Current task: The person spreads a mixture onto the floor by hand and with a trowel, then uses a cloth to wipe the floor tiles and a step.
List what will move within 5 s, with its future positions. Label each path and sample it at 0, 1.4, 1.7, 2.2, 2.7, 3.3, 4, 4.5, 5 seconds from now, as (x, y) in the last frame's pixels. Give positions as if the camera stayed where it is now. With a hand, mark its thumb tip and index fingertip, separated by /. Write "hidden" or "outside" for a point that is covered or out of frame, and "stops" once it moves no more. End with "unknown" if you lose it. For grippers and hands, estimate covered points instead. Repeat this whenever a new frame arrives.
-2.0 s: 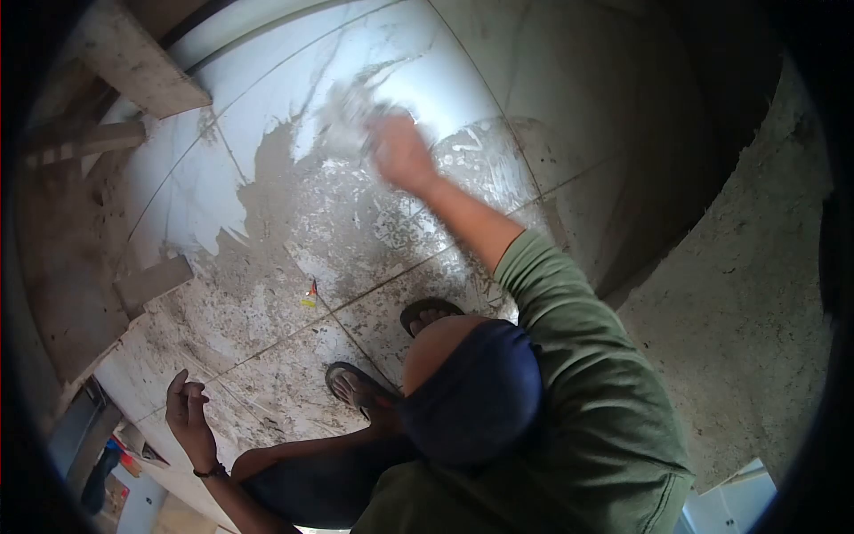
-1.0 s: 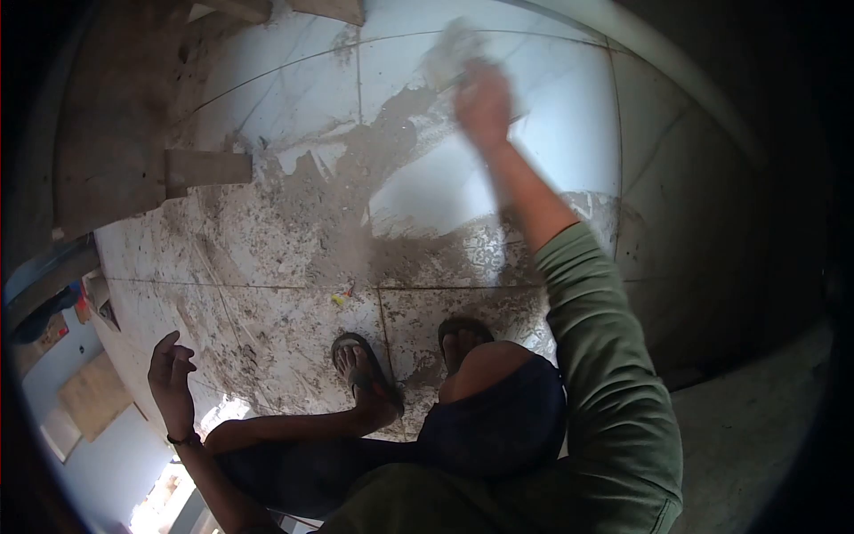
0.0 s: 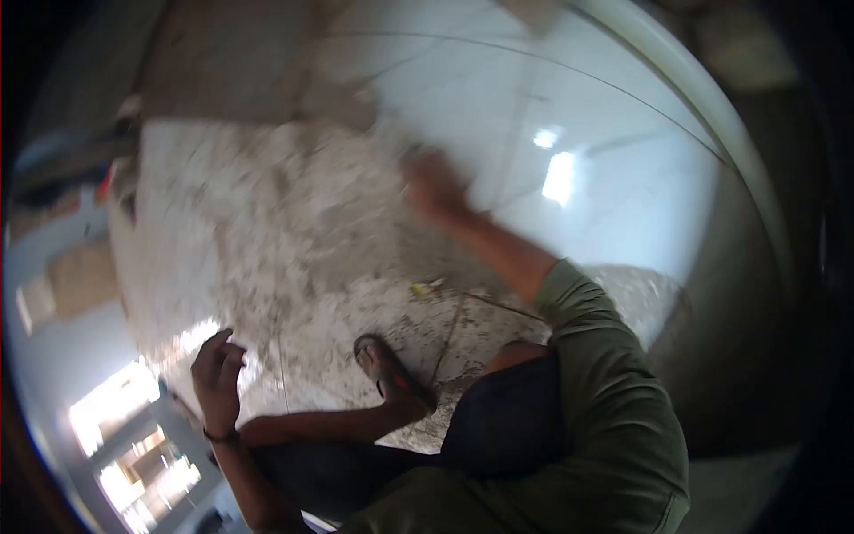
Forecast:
crumpled off-white cloth: (404, 150) (690, 403) (666, 396) (458, 328) (612, 447) (638, 404) (639, 398) (506, 392) (546, 434)
left hand: (236, 352)/(231, 332) (239, 324)/(235, 303) (233, 278)/(232, 253) (436, 303)/(442, 268) (611, 463)/(628, 422) (304, 384)/(301, 346) (256, 449)/(247, 423) (273, 428)/(271, 407) (237, 418)/(234, 399)
right hand: (413, 180)/(406, 163) (681, 390)/(687, 403) (655, 390)/(665, 396) (486, 347)/(493, 327) (622, 479)/(659, 453) (626, 403)/(637, 407) (608, 401)/(628, 399) (502, 405)/(519, 400) (519, 435)/(540, 435)

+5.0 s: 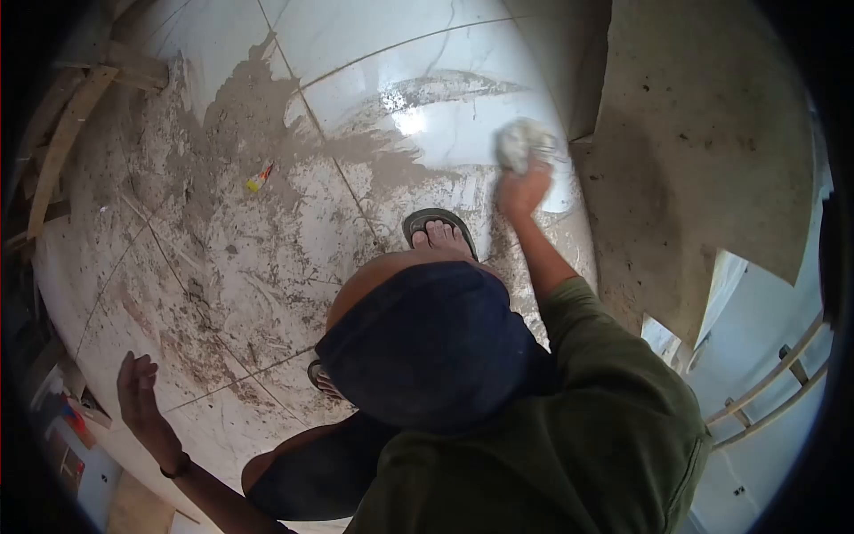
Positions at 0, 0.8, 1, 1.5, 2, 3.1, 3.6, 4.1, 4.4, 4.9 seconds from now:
crumpled off-white cloth: (524, 144) (460, 61) (282, 122) (274, 8) (193, 154) (212, 289) (192, 74) (162, 63) (181, 42) (156, 369)
left hand: (142, 376)/(132, 353) (141, 384)/(134, 369) (115, 364)/(108, 348) (148, 423)/(141, 415) (137, 395)/(129, 383) (146, 410)/(134, 397) (194, 494)/(189, 487) (202, 494)/(188, 484) (221, 506)/(213, 500) (211, 508)/(196, 498)
right hand: (508, 177)/(523, 153) (453, 82)/(473, 60) (297, 155)/(289, 125) (288, 27)/outside (212, 174)/(199, 157) (226, 273)/(206, 255) (205, 89)/(197, 74) (174, 61)/(182, 28) (187, 65)/(191, 47) (171, 366)/(154, 351)

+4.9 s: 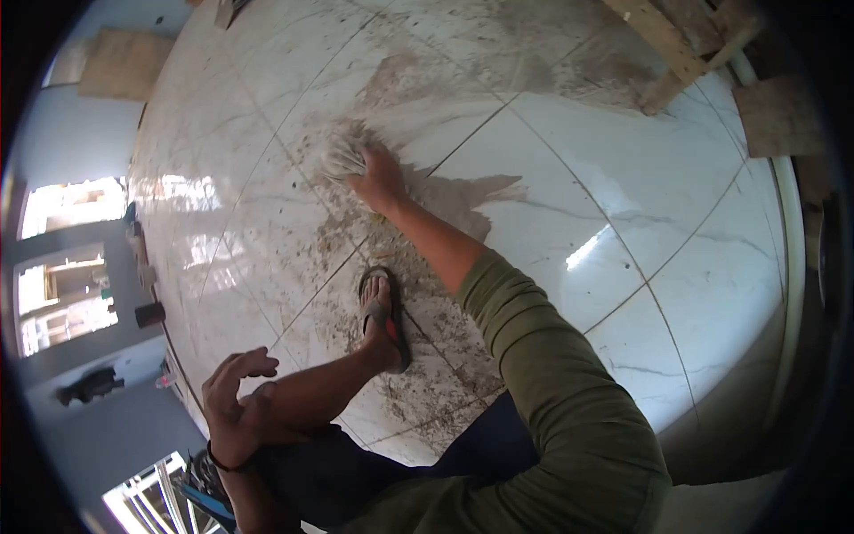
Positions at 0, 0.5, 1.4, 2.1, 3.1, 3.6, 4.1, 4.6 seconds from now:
crumpled off-white cloth: (344, 151) (635, 210) (294, 245) (590, 412) (547, 340) (482, 309) (422, 308) (574, 481)
left hand: (268, 386)/(260, 354) (382, 421)/(388, 397) (292, 423)/(296, 406) (341, 461)/(364, 454) (323, 451)/(337, 445) (324, 472)/(338, 468) (332, 470)/(346, 464) (395, 509)/(426, 517)
right hand: (356, 176)/(365, 144) (628, 203)/(639, 161) (304, 257)/(312, 227) (592, 399)/(605, 417) (543, 361)/(558, 352) (454, 321)/(479, 314) (417, 330)/(450, 308) (556, 490)/(573, 490)

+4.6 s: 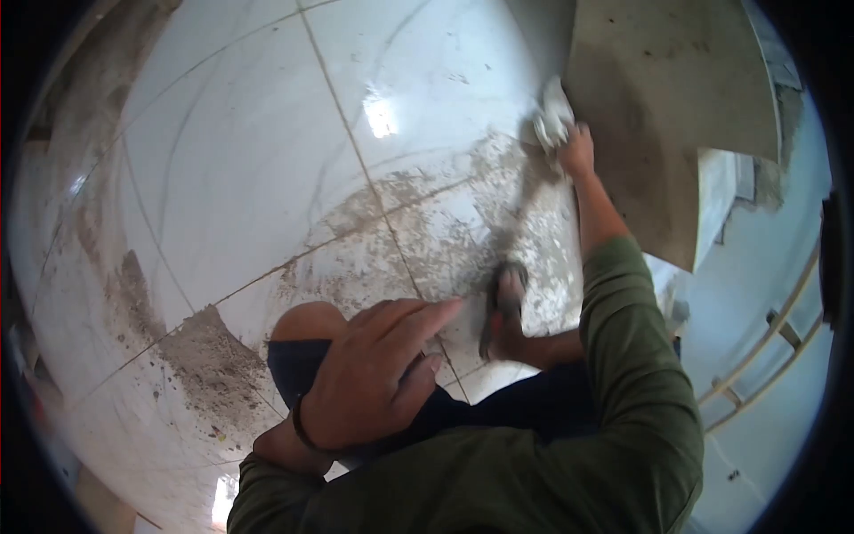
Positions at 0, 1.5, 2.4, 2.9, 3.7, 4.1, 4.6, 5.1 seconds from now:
crumpled off-white cloth: (551, 120) (409, 204) (556, 167) (339, 160) (345, 187) (68, 353) (344, 462) (222, 422)
left hand: (434, 370)/(458, 310) (544, 385)/(550, 347) (520, 377)/(528, 332) (534, 388)/(552, 344) (383, 338)/(333, 289) (65, 355)/(59, 338) (333, 464)/(343, 467) (214, 405)/(228, 417)
right hand: (561, 146)/(565, 123) (404, 245)/(405, 216) (559, 168)/(568, 156) (349, 191)/(349, 162) (355, 211)/(358, 180) (96, 383)/(53, 330) (157, 207)/(142, 184) (160, 213)/(161, 177)

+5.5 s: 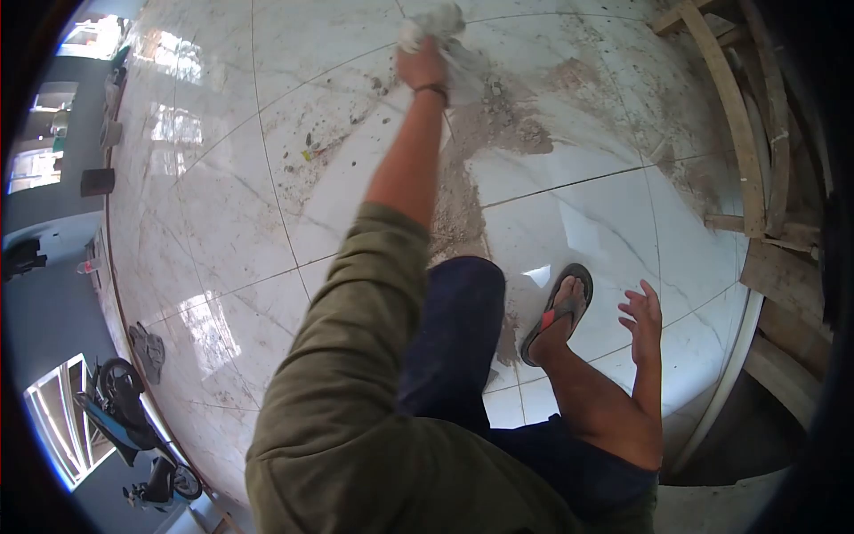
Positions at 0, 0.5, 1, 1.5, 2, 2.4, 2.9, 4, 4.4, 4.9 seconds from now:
crumpled off-white cloth: (435, 35) (274, 92) (317, 360) (435, 464) (525, 476) (537, 460) (428, 459) (371, 446) (404, 483) (382, 434)
left hand: (425, 40)/(415, 39) (247, 90)/(250, 76) (408, 402)/(348, 390) (563, 482)/(541, 477) (534, 471)/(540, 473) (533, 457)/(549, 466) (425, 456)/(419, 465) (372, 450)/(360, 458) (405, 480)/(400, 488) (376, 440)/(364, 441)
right hand: (635, 299)/(639, 283) (444, 120)/(417, 50) (307, 341)/(292, 329) (443, 469)/(426, 457) (527, 478)/(506, 477) (531, 442)/(514, 442) (520, 442)/(509, 439) (532, 425)/(522, 416) (527, 418)/(518, 406) (511, 427)/(499, 418)

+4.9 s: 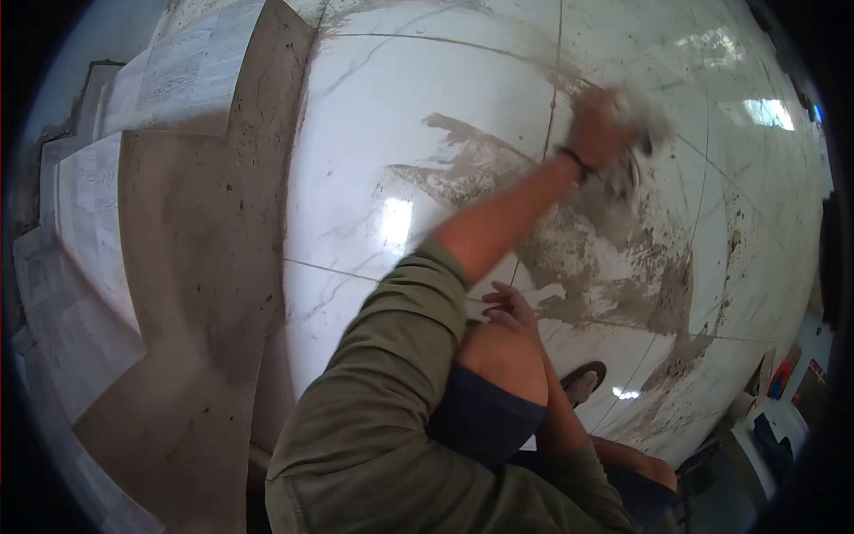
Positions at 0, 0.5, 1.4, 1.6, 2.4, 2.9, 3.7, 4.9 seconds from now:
crumpled off-white cloth: (630, 144) (366, 125) (406, 183) (372, 237) (506, 225) (667, 309) (498, 80) (432, 32)
left hand: (629, 127)/(619, 96) (374, 139)/(345, 115) (343, 260)/(329, 246) (352, 297)/(336, 287) (520, 184)/(525, 154) (667, 493)/(700, 446) (456, 169)/(385, 127) (457, 170)/(380, 126)
right hand: (492, 314)/(492, 286) (468, 333)/(464, 305) (399, 224)/(417, 183) (361, 245)/(340, 227) (510, 269)/(518, 237) (647, 314)/(675, 309) (488, 109)/(509, 74) (435, 39)/(437, 17)

